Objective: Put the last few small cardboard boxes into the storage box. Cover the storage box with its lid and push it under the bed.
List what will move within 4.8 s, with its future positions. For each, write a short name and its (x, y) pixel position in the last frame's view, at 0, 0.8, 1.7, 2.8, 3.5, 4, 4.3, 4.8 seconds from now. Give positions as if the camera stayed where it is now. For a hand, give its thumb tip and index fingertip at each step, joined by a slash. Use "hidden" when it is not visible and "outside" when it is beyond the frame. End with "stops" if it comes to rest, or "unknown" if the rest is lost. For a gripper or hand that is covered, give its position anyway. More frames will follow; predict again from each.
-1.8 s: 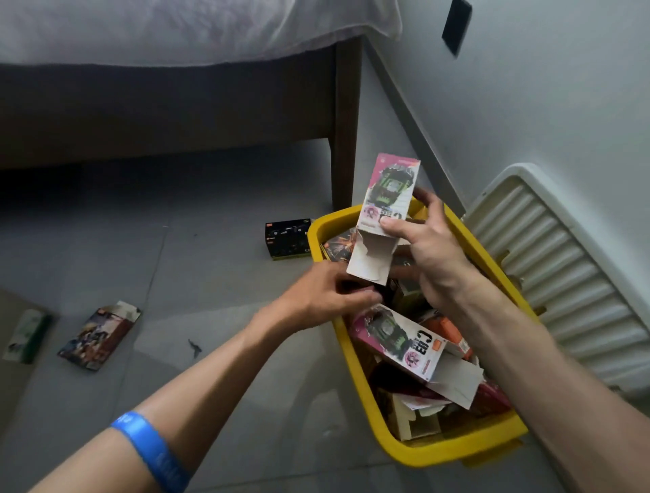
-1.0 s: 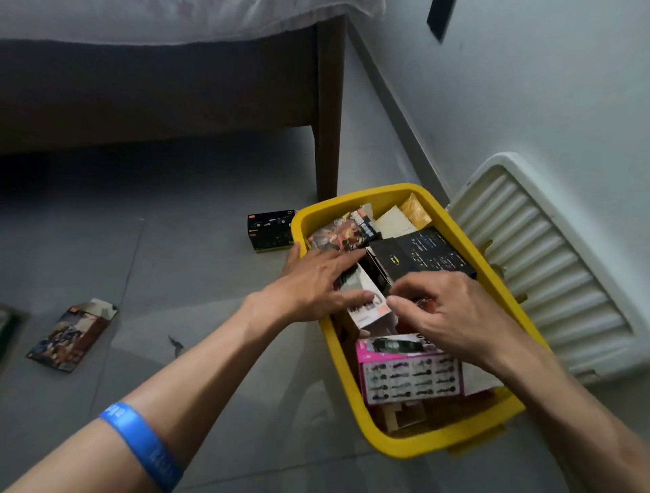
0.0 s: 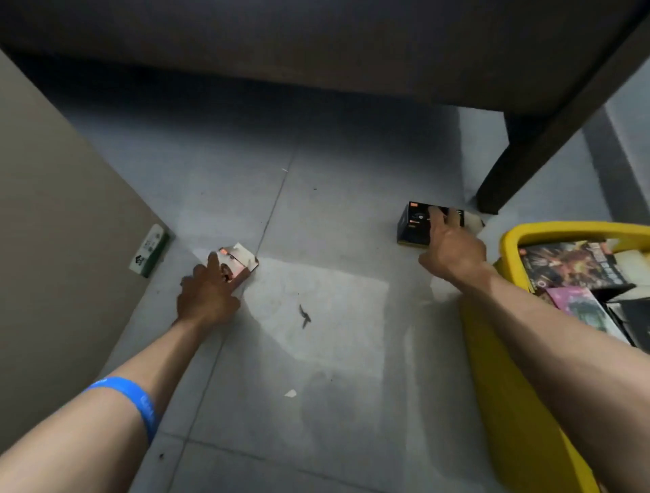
pink and white toy car box: (584, 312) (584, 312) (584, 312) (584, 312) (584, 312) (584, 312) (584, 312) (588, 363)
small black box with yellow edge: (429, 225) (380, 317) outside outside outside stops
colorful illustrated orange box: (230, 267) (278, 311) outside outside hidden outside hidden hidden
left hand: (242, 294)/(216, 259) (292, 320)/(270, 300) outside outside outside outside outside (561, 429)/(606, 406)
right hand: (424, 256)/(431, 209) (372, 315)/(388, 299) outside outside outside outside outside outside

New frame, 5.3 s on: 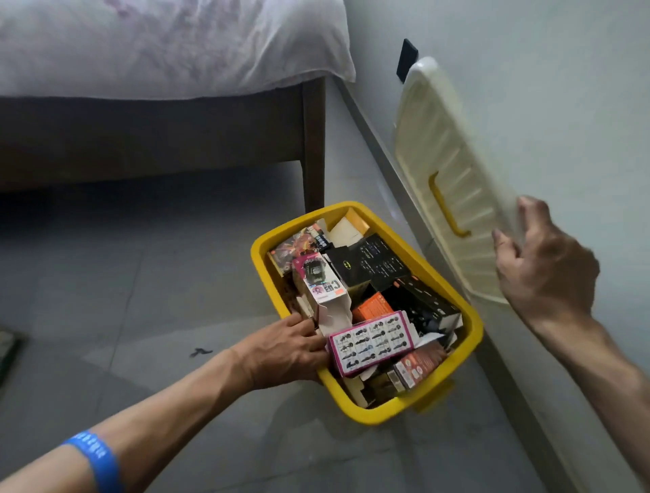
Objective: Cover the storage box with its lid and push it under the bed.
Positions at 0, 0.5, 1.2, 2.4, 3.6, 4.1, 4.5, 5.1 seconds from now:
yellow storage box: (366, 313) (227, 280) (243, 287) hidden hidden hidden hidden hidden
white ribbed lid with yellow handle: (455, 188) (320, 124) (264, 273) (246, 262) (241, 268) (245, 268) (241, 266) (231, 260)
left hand: (320, 376)/(323, 356) (253, 281)/(242, 296) (165, 265)/(153, 260) (150, 283)/(139, 284) (287, 302)/(277, 243) (285, 301)/(276, 244) (288, 291)/(273, 245) (235, 289)/(228, 262)
right hand: (500, 231)/(523, 207) (392, 108)/(400, 59) (265, 239)/(267, 209) (242, 302)/(223, 275) (311, 259)/(304, 246) (336, 269)/(347, 286) (335, 263)/(350, 281) (326, 263)/(334, 250)

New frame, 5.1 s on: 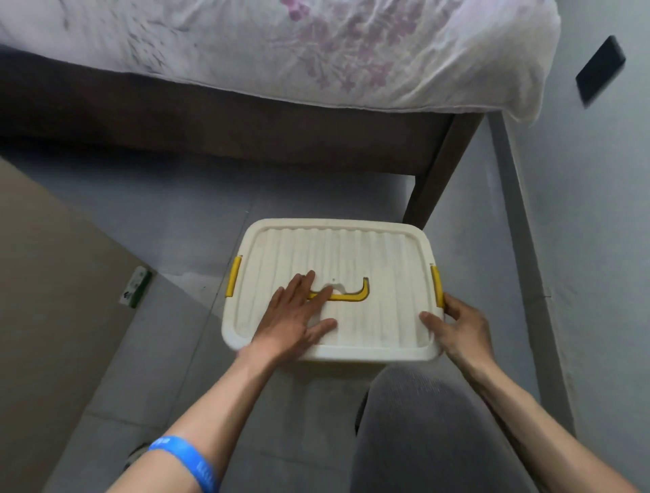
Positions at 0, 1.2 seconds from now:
white ribbed lid with yellow handle: (333, 290) (324, 178)
left hand: (329, 314)/(327, 281) (271, 175)/(258, 179)
right hand: (423, 313)/(434, 297) (385, 196)/(387, 199)

